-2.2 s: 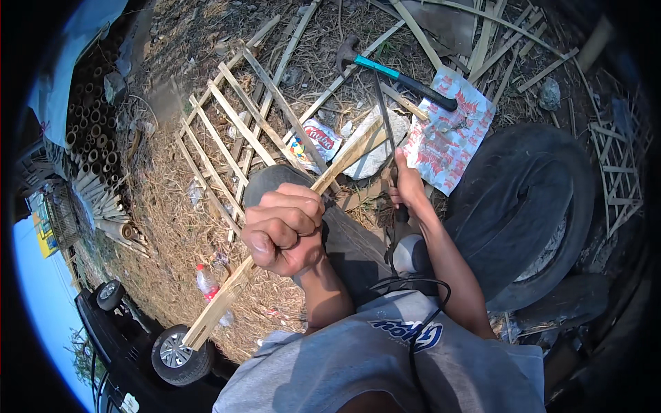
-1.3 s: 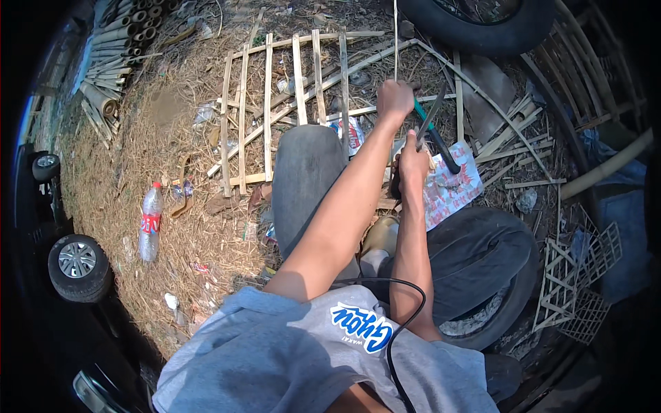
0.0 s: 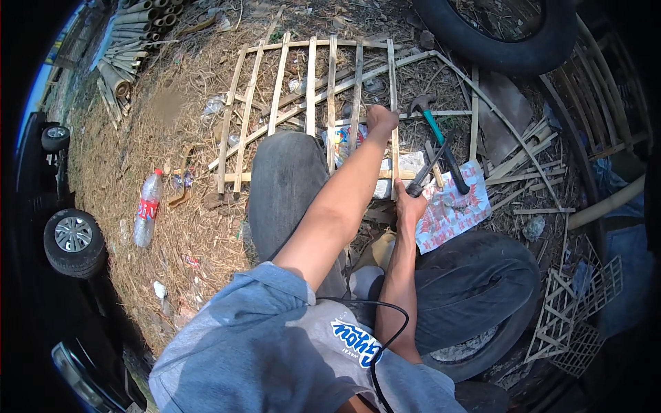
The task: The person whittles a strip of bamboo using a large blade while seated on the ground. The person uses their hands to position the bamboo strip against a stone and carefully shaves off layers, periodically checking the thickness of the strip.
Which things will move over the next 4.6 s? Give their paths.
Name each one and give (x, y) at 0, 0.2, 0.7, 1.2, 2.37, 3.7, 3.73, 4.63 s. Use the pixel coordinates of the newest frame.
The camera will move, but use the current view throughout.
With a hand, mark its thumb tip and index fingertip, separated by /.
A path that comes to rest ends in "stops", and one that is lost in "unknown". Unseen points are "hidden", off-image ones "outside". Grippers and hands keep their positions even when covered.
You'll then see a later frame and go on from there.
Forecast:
machete with black curved handle: (424, 172) (429, 175) (429, 176) (421, 184) (419, 182) (418, 184) (419, 184) (411, 154)
left hand: (392, 105)/(375, 105) (412, 80)/(387, 65) (341, 148)/(316, 133) (351, 167)/(342, 152) (379, 180)/(375, 162) (383, 188)/(387, 169) stops
right hand: (392, 181)/(402, 190) (401, 177)/(409, 190) (401, 178)/(407, 189) (398, 185)/(402, 197) (391, 186)/(396, 200) (395, 188)/(398, 199) (398, 187)/(399, 199) (397, 161)/(405, 183)

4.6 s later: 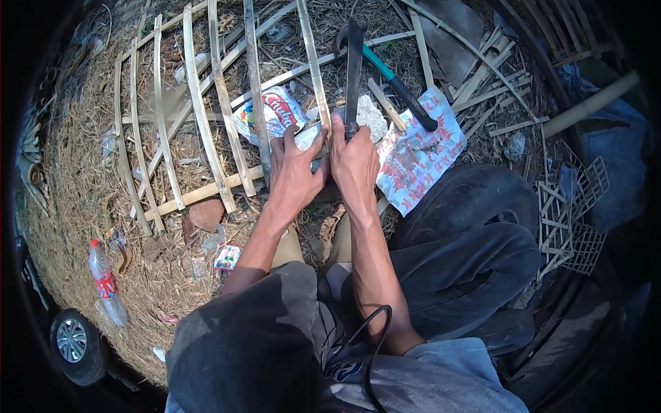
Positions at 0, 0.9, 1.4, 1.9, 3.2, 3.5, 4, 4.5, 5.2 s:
long bamboo strip: (313, 62) (311, 72) (315, 85) (308, 58) (317, 91) stops
machete with black curved handle: (352, 103) (340, 77) stops
small metal nail: hidden hidden hidden hidden hidden hidden (427, 160) (422, 158) (345, 132)
left hand: (324, 160)/(327, 130) (325, 160)/(324, 130) (326, 163)/(326, 131) (377, 166)/(382, 136) (419, 118)/(418, 108) (413, 144)/(416, 136) (410, 141)/(411, 133) (307, 110)/(305, 94) (313, 168)/(309, 149)
right hand: (336, 119)/(355, 141) (391, 118)/(398, 110) (430, 153)/(436, 150) (436, 151)/(436, 151) (433, 161)/(439, 165) (429, 156)/(434, 157) (429, 163)/(433, 165) (426, 161)/(430, 160) (353, 131)/(354, 126)

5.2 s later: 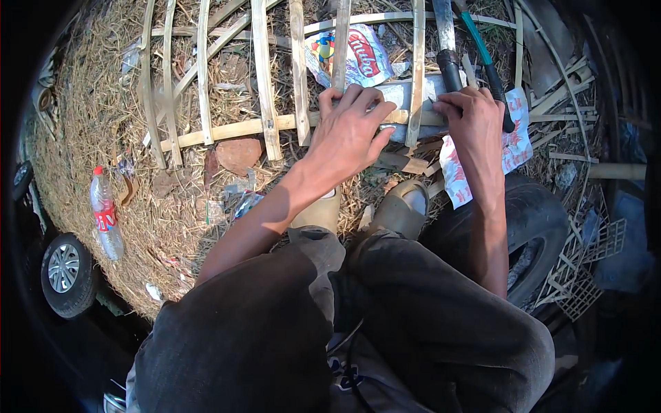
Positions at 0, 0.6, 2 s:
small metal nail: (435, 103) (440, 111) (425, 122)
left hand: (390, 132)/(392, 109) (437, 128)/(433, 111) (420, 132)/(425, 122)

